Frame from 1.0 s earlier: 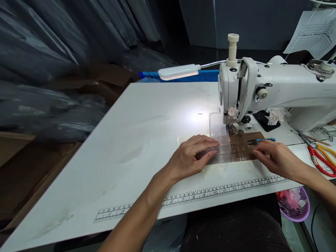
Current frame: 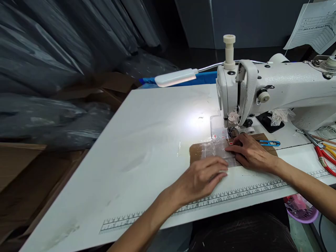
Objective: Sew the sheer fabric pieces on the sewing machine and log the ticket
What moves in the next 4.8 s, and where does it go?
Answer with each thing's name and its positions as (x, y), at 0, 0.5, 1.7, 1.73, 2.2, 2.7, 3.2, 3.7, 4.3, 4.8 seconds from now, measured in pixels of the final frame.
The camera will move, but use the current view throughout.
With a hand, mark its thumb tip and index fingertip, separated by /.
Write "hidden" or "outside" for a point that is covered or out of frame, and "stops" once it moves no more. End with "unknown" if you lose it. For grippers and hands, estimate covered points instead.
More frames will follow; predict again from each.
left hand: (225, 173)/(230, 170) (224, 172)/(225, 170) (227, 172)/(227, 169) (228, 173)/(227, 170) (226, 166)/(225, 169) (224, 165)/(223, 170) (232, 172)/(227, 159) (226, 166)/(230, 166) (228, 167)/(231, 165) (230, 168)/(233, 165)
right hand: (235, 154)/(225, 151) (237, 147)/(225, 144) (240, 149)/(228, 148) (240, 149)/(228, 148) (237, 164)/(229, 163) (232, 163)/(231, 165) (229, 165)/(229, 165) (238, 149)/(227, 146) stops

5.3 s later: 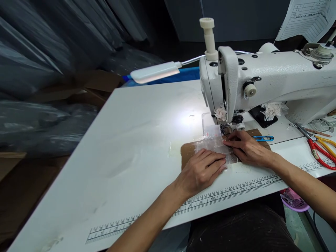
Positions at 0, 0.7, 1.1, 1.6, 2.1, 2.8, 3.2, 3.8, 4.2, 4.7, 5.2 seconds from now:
sheer fabric piece: (215, 148) (215, 148) (215, 147) (214, 148) (216, 147) (214, 141) stops
left hand: (225, 164)/(226, 163) (224, 168)/(225, 166) (224, 169)/(228, 166) (225, 168)/(227, 165) (221, 147)/(221, 143) (219, 142)/(221, 132) (219, 142)/(222, 133) (219, 143)/(223, 132) (220, 142)/(222, 132) (220, 143)/(222, 134) (220, 142)/(221, 140)
right hand: (233, 146)/(221, 144) (233, 147)/(221, 145) (234, 146)/(223, 145) (235, 154)/(223, 157) (235, 153)/(223, 157) (232, 149)/(220, 145) stops

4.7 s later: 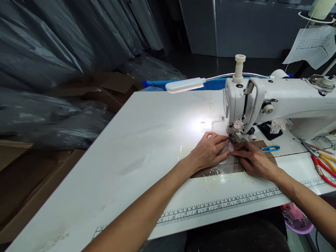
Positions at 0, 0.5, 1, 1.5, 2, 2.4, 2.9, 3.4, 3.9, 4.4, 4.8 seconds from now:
sheer fabric piece: (224, 149) (224, 148) (223, 146) (223, 143) (222, 141) (223, 143) (224, 147) stops
blue thread snips: (268, 149) (268, 149) (268, 149) (268, 149) (268, 149) (283, 149) (278, 148) stops
left hand: (229, 150)/(230, 142) (229, 150)/(230, 148) (229, 153)/(229, 147) (230, 148)/(228, 140) (217, 129)/(218, 130) (227, 158)/(229, 157) (227, 156)/(228, 157) (229, 155)/(228, 157) (230, 156)/(231, 157) (231, 157)/(230, 159) (229, 161)/(229, 162)
right hand: (240, 156)/(228, 155) (241, 156)/(229, 154) (240, 156)/(228, 151) (239, 154)/(228, 147) (244, 152)/(232, 147) (245, 145)/(241, 151) (234, 159)/(233, 159) (243, 145)/(238, 144) (238, 150)/(230, 145) (239, 151)/(230, 145) (239, 153)/(230, 149)

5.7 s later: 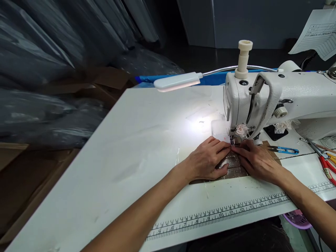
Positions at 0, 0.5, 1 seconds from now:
sheer fabric piece: (225, 147) (223, 143) (222, 139)
left hand: (227, 163)/(232, 153) (229, 159)/(231, 148) (230, 159)/(230, 145)
right hand: (240, 155)/(230, 148) (240, 154)/(230, 146) (250, 138)/(248, 147)

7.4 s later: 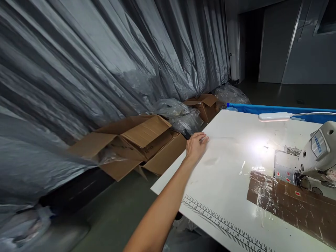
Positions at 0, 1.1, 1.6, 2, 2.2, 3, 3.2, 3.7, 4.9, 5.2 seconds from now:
sheer fabric piece: (226, 150) (226, 152) (228, 152) (227, 151) (229, 152) (231, 154) (238, 158) (237, 159) (299, 210) (304, 208)
left hand: (206, 138)/(207, 138) (208, 140)/(210, 140) (210, 140)/(214, 140) (210, 138)/(213, 136) (214, 140)/(215, 134) (223, 147)/(223, 146) (232, 165)/(229, 163) (229, 157)/(225, 158) (302, 239)/(298, 215) (307, 219)/(319, 201)

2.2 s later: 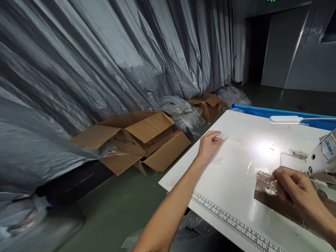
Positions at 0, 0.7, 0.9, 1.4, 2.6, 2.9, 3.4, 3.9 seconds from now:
sheer fabric piece: (235, 152) (239, 154) (245, 157) (244, 159) (304, 210) (310, 207) (310, 202) (309, 201)
left hand: (221, 139)/(223, 134) (230, 147)/(231, 146) (239, 164)/(236, 162) (236, 156)/(233, 156) (308, 235)/(303, 214) (313, 218)/(324, 201) (298, 176)/(286, 175) (299, 174)/(282, 173)
right hand: (271, 168)/(271, 183) (249, 158)/(245, 158) (258, 159)/(254, 159) (251, 171)/(250, 174) (323, 232)/(319, 222) (322, 214)/(321, 219) (321, 189)/(320, 199) (335, 191)/(319, 195)

